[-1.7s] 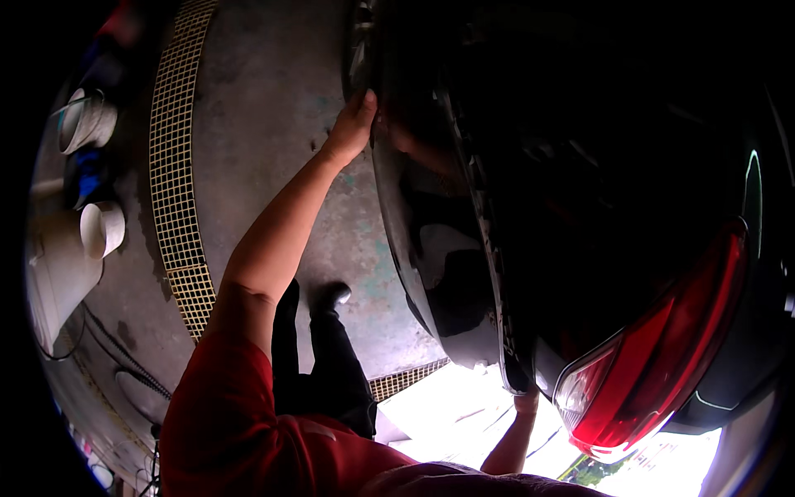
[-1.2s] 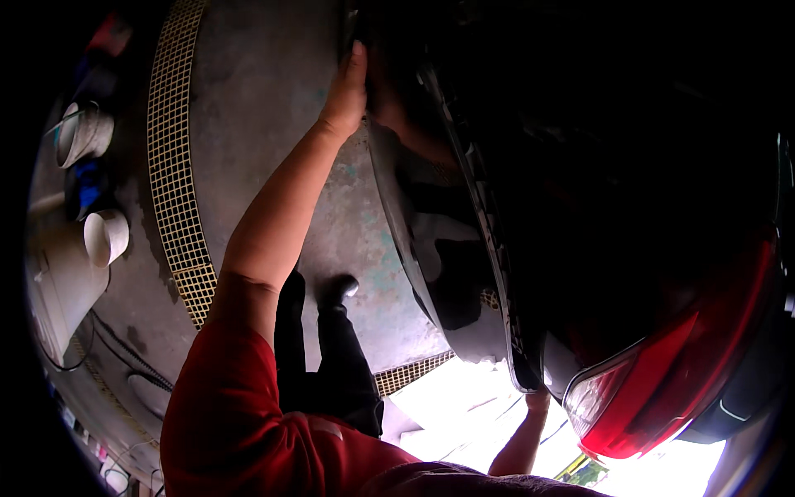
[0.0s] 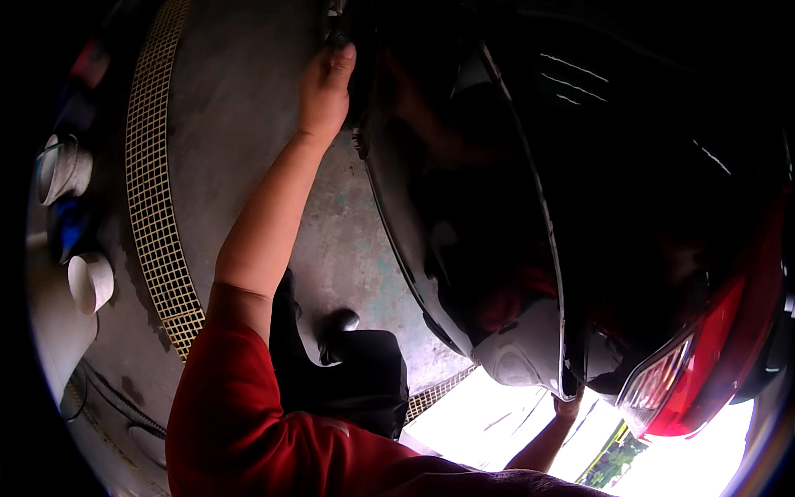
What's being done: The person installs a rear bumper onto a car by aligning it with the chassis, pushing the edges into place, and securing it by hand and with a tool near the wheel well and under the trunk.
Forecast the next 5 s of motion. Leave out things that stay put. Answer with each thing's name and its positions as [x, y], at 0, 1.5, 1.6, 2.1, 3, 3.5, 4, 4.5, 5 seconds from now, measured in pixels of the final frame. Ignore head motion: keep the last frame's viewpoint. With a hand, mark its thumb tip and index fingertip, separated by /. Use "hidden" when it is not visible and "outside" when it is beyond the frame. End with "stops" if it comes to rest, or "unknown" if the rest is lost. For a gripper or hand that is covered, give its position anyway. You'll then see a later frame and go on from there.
black rear bumper: [484, 280] [431, 293] [432, 295] [437, 298] [451, 291] [447, 290] [453, 288] [452, 287] [485, 269]
left hand: [348, 51]/[355, 55] [373, 95]/[399, 71] [375, 94]/[400, 71] [390, 95]/[409, 85] [404, 101]/[403, 96] [389, 107]/[388, 104] [383, 96]/[382, 78] [318, 51]/[335, 30] [366, 12]/outside

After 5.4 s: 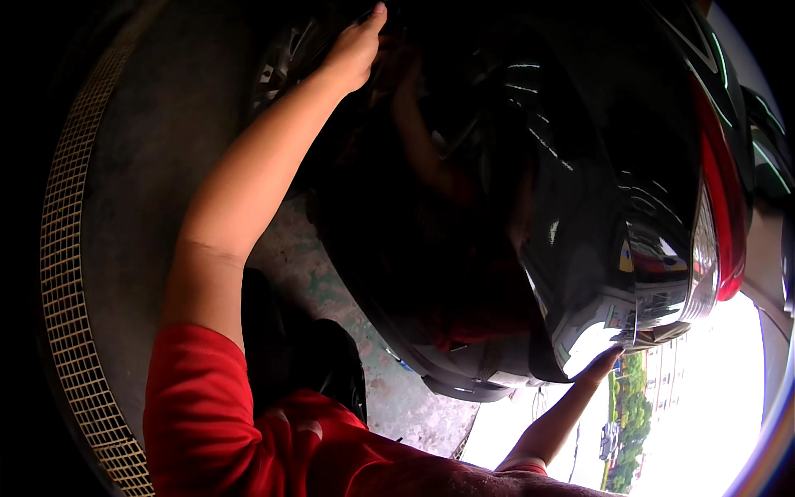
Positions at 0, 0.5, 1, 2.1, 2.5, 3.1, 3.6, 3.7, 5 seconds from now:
black rear bumper: [491, 280] [493, 269] [496, 256] [521, 282] [509, 279] [495, 286] [468, 280] [470, 284] [502, 286]
left hand: [372, 4]/[383, 14] [405, 36]/[377, 27] [403, 41]/[396, 28] [358, 15]/[356, 8] [344, 11]/[347, 4] [320, 6]/[326, 7] [293, 5]/[298, 2] [299, 8]/[302, 6] [321, 4]/[318, 15]
right hand: [622, 355]/[620, 336] [624, 349]/[621, 333] [615, 351]/[612, 333] [624, 330]/[618, 307] [632, 335]/[626, 306] [636, 339]/[628, 305] [624, 320]/[626, 295] [621, 318]/[625, 293] [640, 316]/[625, 298]

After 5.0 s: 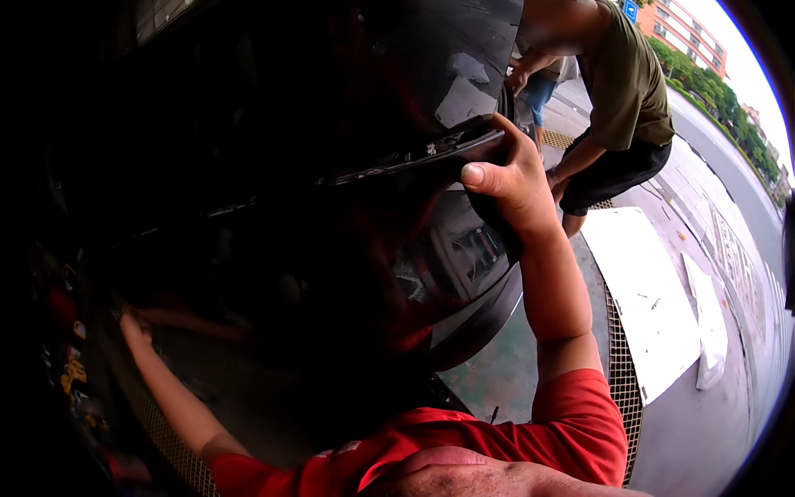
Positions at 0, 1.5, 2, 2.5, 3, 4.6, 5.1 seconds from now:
black rear bumper: [366, 273] [279, 286] [270, 288] [272, 292] [276, 289] [250, 300] [254, 294]
black wheel arch trim: hidden [111, 293] [108, 289] [110, 290] [132, 309] [106, 297] [110, 293]
left hand: [124, 301]/[130, 307] [119, 289]/[139, 289] [119, 288]/[142, 277] [120, 293]/[142, 281] [133, 284]/[133, 273] [108, 273]/[111, 259] [111, 272]/[116, 259]
right hand: [464, 166]/[462, 127] [516, 150]/[511, 121] [565, 149]/[556, 114] [577, 131]/[570, 97] [581, 149]/[581, 112] [584, 167]/[591, 114] [576, 158]/[584, 117]

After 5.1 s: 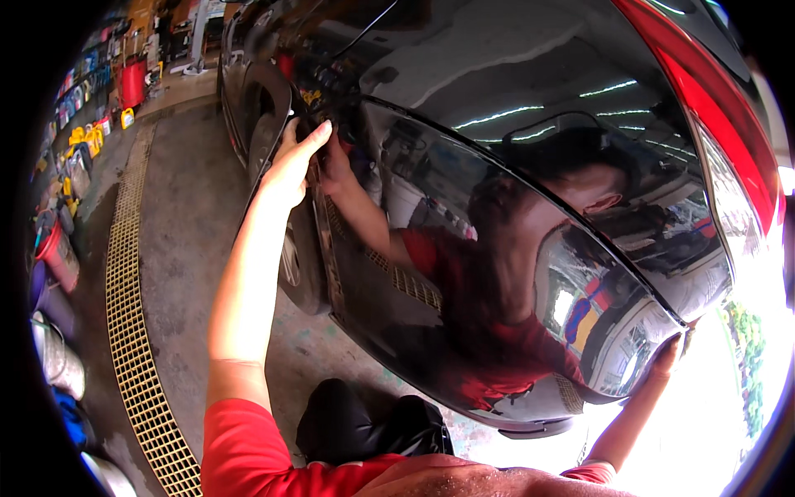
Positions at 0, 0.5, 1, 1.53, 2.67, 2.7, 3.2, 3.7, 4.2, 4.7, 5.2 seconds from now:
black rear bumper: [484, 292] [486, 302] [486, 300] [490, 305] [559, 326] [560, 327] [491, 315] [562, 304] [564, 321] [611, 351] [593, 367]
black wheel arch trim: [280, 134] [277, 121] [280, 121] [288, 107] hidden hidden hidden hidden hidden hidden hidden
left hand: [321, 123]/[314, 117] [294, 125]/[300, 113] [285, 129]/[296, 121] [295, 113]/[308, 109] [310, 148]/[298, 143] [315, 156]/[297, 147] unknown
right hand: [677, 335]/[685, 314] [665, 319]/[671, 306] [657, 297]/[661, 288] [647, 311]/[651, 302] [671, 325]/[661, 311] [669, 325]/[661, 309] [673, 335]/[672, 318] [664, 342]/[666, 328] [656, 329]/[659, 319] [668, 315]/[660, 307] [672, 318]/[661, 305]

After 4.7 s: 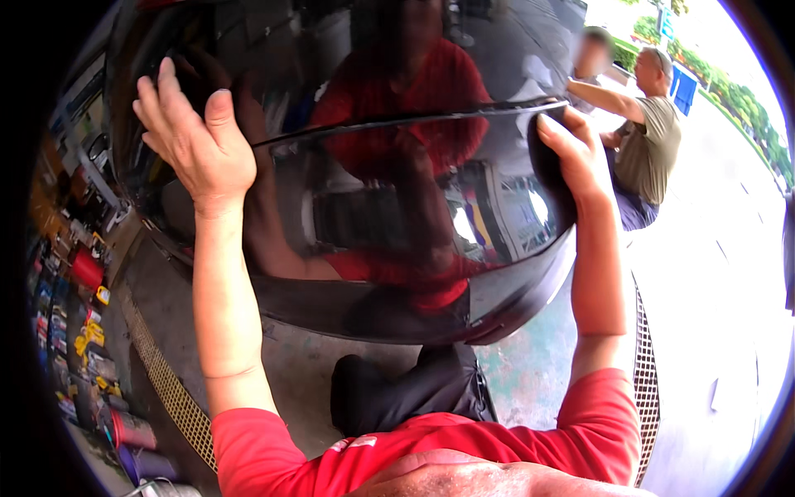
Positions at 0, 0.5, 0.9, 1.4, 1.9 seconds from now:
black rear bumper: [404, 236] [418, 261] [487, 256] [569, 260] [583, 226]
left hand: [239, 87]/[177, 55] [493, 135]/[444, 11] [510, 129]/[515, 19] [564, 123]/[570, 28] [538, 104]/[542, 14]
right hand: [541, 122]/[532, 120] [546, 122]/[529, 117] [536, 119]/[527, 114] [532, 148]/[516, 120] [555, 189]/[553, 149]

